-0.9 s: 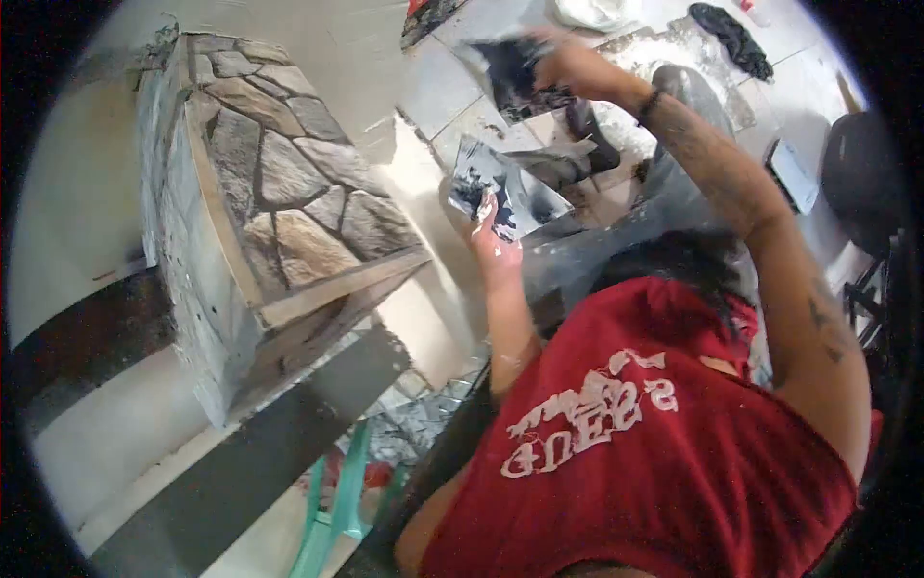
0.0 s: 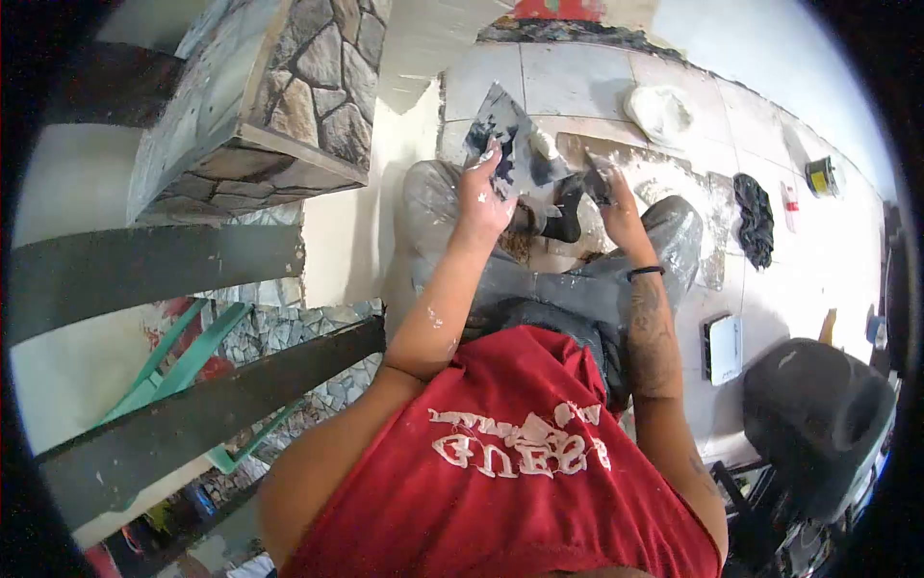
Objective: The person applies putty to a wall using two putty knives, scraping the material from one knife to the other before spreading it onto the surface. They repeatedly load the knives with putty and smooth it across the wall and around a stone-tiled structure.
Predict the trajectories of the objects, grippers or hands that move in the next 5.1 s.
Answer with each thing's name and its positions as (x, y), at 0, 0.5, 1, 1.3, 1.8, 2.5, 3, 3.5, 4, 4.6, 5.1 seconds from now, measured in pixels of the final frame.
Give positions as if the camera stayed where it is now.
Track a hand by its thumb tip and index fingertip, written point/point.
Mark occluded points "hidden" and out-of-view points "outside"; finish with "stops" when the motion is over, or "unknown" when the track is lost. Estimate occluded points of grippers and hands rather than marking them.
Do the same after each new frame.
silver putty knife with dark patches: (513, 142) (526, 159) (498, 127) (468, 140) (397, 111) (404, 94) (408, 90) (420, 74) (533, 167) (527, 180) (518, 165)
dark blue putty knife: (598, 179) (586, 165) (545, 199) (591, 169) (598, 154) (600, 145) (599, 142) (602, 141) (640, 151) (580, 197) (560, 149)
left hand: (496, 145)/(502, 131) (518, 157)/(514, 145) (489, 118)/(487, 114) (463, 136)/(457, 133) (408, 118)/(386, 118) (426, 86)/(397, 91) (441, 67)/(417, 74) (462, 55)/(441, 59) (524, 187)/(518, 166) (512, 175)/(513, 160) (511, 164)/(512, 147)
right hand: (606, 203)/(604, 164) (594, 183)/(582, 145) (573, 209)/(546, 184) (611, 178)/(607, 153) (619, 175)/(610, 149) (622, 162)/(612, 139) (622, 162)/(611, 141) (621, 158)/(613, 138) (656, 170)/(657, 176) (594, 224)/(574, 176) (583, 173)/(550, 139)

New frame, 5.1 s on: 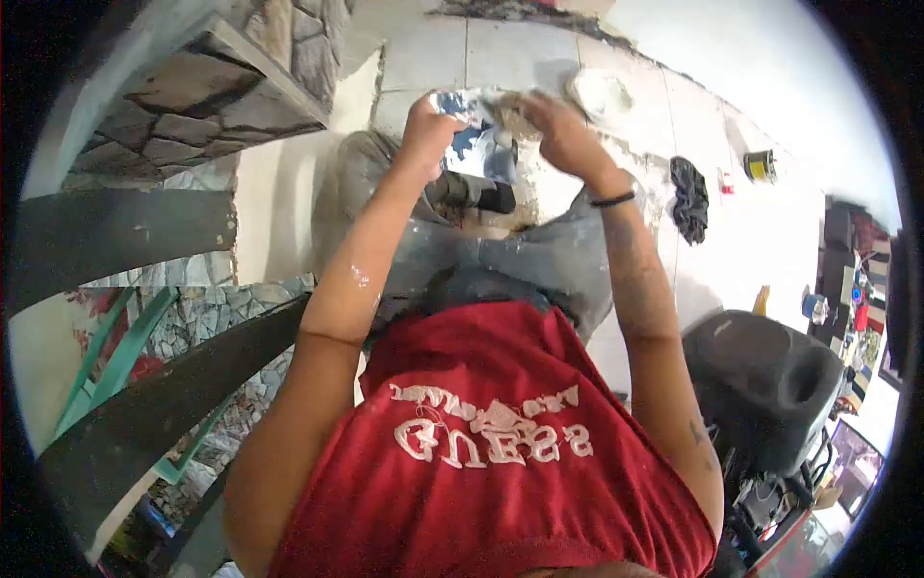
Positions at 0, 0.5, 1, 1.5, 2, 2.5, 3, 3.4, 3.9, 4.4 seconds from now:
silver putty knife with dark patches: (471, 127) (435, 118) (458, 173) (456, 177) (472, 185) (471, 190) (471, 181) (472, 182) (477, 188) (474, 192)
dark blue putty knife: (517, 113) (515, 157) (684, 34) hidden hidden hidden hidden hidden hidden hidden
left hand: (463, 125)/(466, 109) (433, 111)/(428, 103) (448, 159)/(455, 159) (452, 160)/(454, 156) (452, 161)/(450, 161) (455, 160)/(456, 157) (456, 158)/(457, 158) (458, 154)/(460, 155) (458, 156)/(456, 156) (455, 153)/(453, 151)
right hand: (537, 138)/(508, 103) (539, 170)/(514, 136) (706, 54)/(694, 29) unknown

